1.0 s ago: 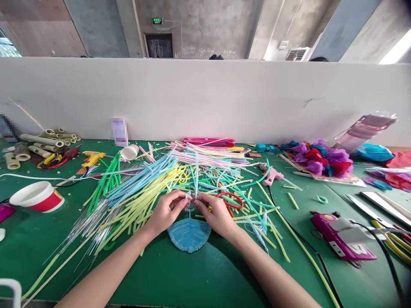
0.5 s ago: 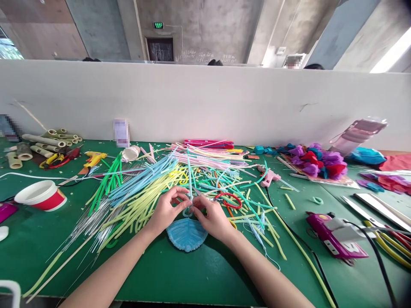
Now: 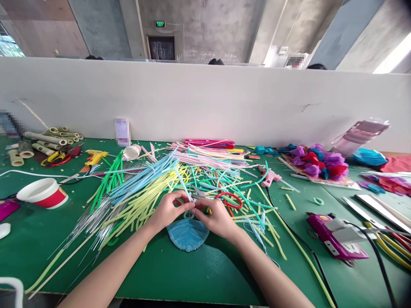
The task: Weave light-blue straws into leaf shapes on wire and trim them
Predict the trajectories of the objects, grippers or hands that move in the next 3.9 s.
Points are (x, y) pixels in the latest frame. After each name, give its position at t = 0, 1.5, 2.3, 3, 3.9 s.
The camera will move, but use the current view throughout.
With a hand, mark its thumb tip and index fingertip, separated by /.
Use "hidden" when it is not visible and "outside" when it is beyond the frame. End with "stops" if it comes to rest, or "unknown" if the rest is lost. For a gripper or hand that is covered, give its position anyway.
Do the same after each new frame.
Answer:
light-blue woven leaf on wire frame: (188, 234) (204, 226) (209, 222) (213, 218) (220, 222)
light-blue fuzzy straw: (183, 185) (196, 182) (187, 201) (177, 237) (197, 254)
left hand: (193, 204)/(191, 205) (192, 201)/(193, 202) (195, 208)/(201, 208) (196, 217)/(204, 217) (199, 211)/(211, 196)
right hand: (192, 210)/(189, 209) (196, 197)/(198, 200) (207, 187)/(209, 192) (215, 182)/(216, 188) (212, 184)/(214, 188)

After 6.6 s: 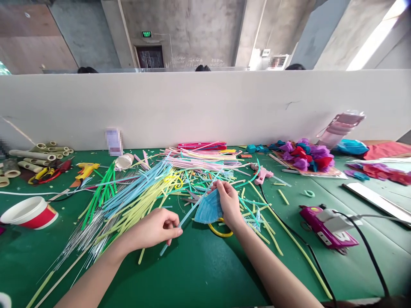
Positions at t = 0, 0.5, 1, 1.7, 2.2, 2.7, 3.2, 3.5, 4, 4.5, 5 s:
light-blue woven leaf on wire frame: (209, 208) (207, 213) (193, 215) (195, 217) (198, 200) (177, 210) (180, 218) (179, 217) (179, 213) (172, 211) (171, 209)
light-blue fuzzy straw: (180, 224) (194, 196) (186, 199) (188, 192) (190, 181) (170, 191) (170, 196) (162, 196) (170, 195) (166, 192) (161, 192)
left hand: (185, 231)/(175, 237) (190, 202)/(188, 207) (179, 203)/(182, 197) (168, 195)/(172, 189) (158, 192)/(157, 189) (174, 194)/(173, 193) (178, 198)/(176, 201) (176, 197)/(173, 201) (180, 202)/(179, 199) (176, 197)/(175, 196) (175, 197)/(173, 196)
right hand: (217, 179)/(214, 185) (211, 181)/(210, 187) (208, 183)/(205, 187) (210, 183)/(202, 188) (219, 178)/(211, 180) (190, 201)/(186, 193) (186, 207)/(186, 212) (187, 205)/(191, 211) (189, 200)/(187, 203) (185, 207)/(183, 204) (186, 205)/(190, 208)

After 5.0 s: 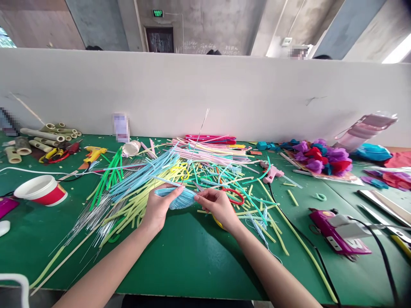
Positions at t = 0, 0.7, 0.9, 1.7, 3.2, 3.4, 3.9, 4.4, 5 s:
light-blue fuzzy straw: (170, 182) (165, 178) stops
left hand: (184, 188)/(181, 187) (178, 183)/(173, 183) (178, 183)/(174, 182) (177, 183)/(175, 178) (181, 186)/(178, 182) (180, 185)/(176, 181) (182, 186)/(179, 181) (185, 189)/(182, 186) (183, 187)/(179, 184)
right hand: (194, 197)/(198, 200) (200, 191)/(194, 193) (200, 193)/(194, 191) (199, 198)/(192, 191) (198, 194)/(194, 193) (198, 196)/(193, 197) (197, 198)/(195, 194) (193, 198)/(194, 198) (193, 199)/(197, 198)

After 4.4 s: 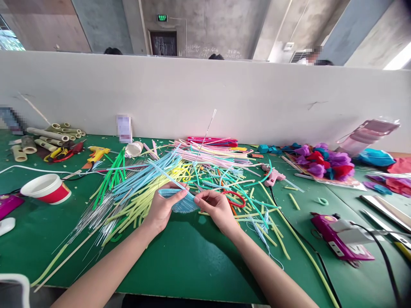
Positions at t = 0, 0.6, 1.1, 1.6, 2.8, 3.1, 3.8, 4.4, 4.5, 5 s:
light-blue woven leaf on wire frame: (182, 203) (180, 201) (181, 201) (180, 206) (182, 214) (181, 220) (173, 226) stops
light-blue fuzzy straw: (170, 177) (168, 177) (184, 177) (207, 197) (202, 187) (199, 184) (186, 192) (185, 188) (183, 190) (183, 210)
left hand: (187, 190)/(184, 187) (185, 188)/(182, 185) (183, 190)/(180, 185) (190, 198)/(191, 192) (195, 218)/(194, 201) (195, 215)/(195, 204) (193, 209)/(190, 207) (195, 211)/(193, 210) stops
right hand: (195, 200)/(196, 199) (195, 200)/(198, 200) (213, 186)/(202, 187) (194, 211)/(194, 212) (202, 193)/(201, 197) (199, 199)/(200, 197) (192, 208)/(191, 205) (192, 197)/(196, 211) (192, 199)/(196, 212) (191, 201)/(196, 212)

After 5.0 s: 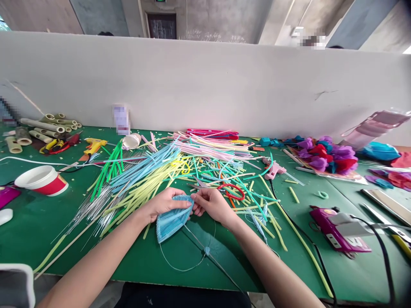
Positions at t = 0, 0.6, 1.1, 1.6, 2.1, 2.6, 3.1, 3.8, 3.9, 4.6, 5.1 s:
light-blue woven leaf on wire frame: (174, 219) (173, 219) (174, 218) (173, 212) (169, 205) (168, 207) (169, 207) (168, 206) (168, 206) (169, 204) (170, 201)
light-blue fuzzy straw: (181, 202) (176, 215) (172, 220) (173, 207) (167, 198) (165, 201) (166, 195) (166, 189) (167, 187) hidden hidden
scissors with red and yellow handles: (223, 197) (223, 197) (223, 197) (223, 197) (215, 197) (224, 195) (215, 192) (211, 188) (211, 186) (208, 186) (226, 167)
left hand: (193, 205)/(190, 202) (191, 208)/(189, 201) (190, 212)/(189, 200) (187, 201)/(185, 193) (182, 185)/(180, 186) (181, 184)/(180, 184) (180, 182)/(183, 184) (178, 181)/(180, 184) (178, 181)/(180, 184) (179, 183)/(183, 186) (177, 179)/(182, 182)
right hand: (190, 194)/(194, 204) (189, 197)/(193, 205) (191, 197)/(194, 204) (211, 192)/(210, 185) (225, 205)/(217, 184) (230, 199)/(220, 183) (223, 197)/(214, 182) (225, 185)/(216, 181) (227, 183)/(215, 181) (213, 183)/(216, 183) (222, 178)/(231, 165)

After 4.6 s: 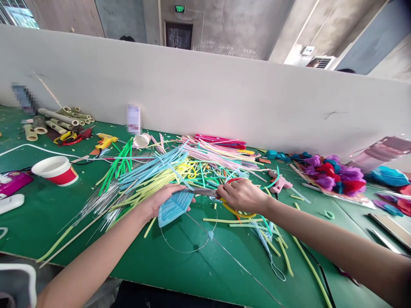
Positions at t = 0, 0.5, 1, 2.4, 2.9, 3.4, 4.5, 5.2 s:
light-blue woven leaf on wire frame: (175, 207) (176, 204) (178, 189) (175, 186) (177, 188) (167, 176) (190, 187) (192, 191)
scissors with red and yellow handles: (220, 194) (237, 177) (220, 224) (208, 216) (210, 220) (223, 208) (237, 205) (237, 205)
left hand: (187, 187)/(190, 190) (185, 183)/(189, 187) (175, 173)/(184, 172) (172, 171)/(182, 169) (174, 172)/(183, 171) (164, 168)/(168, 160) (179, 174)/(182, 169) (175, 175)/(174, 180)
right hand: (222, 191)/(223, 191) (230, 186)/(239, 174) (218, 229)/(221, 213) (203, 226)/(212, 216) (201, 225)/(212, 218) (225, 217)/(225, 208) (209, 189)/(208, 196) (211, 191)/(211, 197)

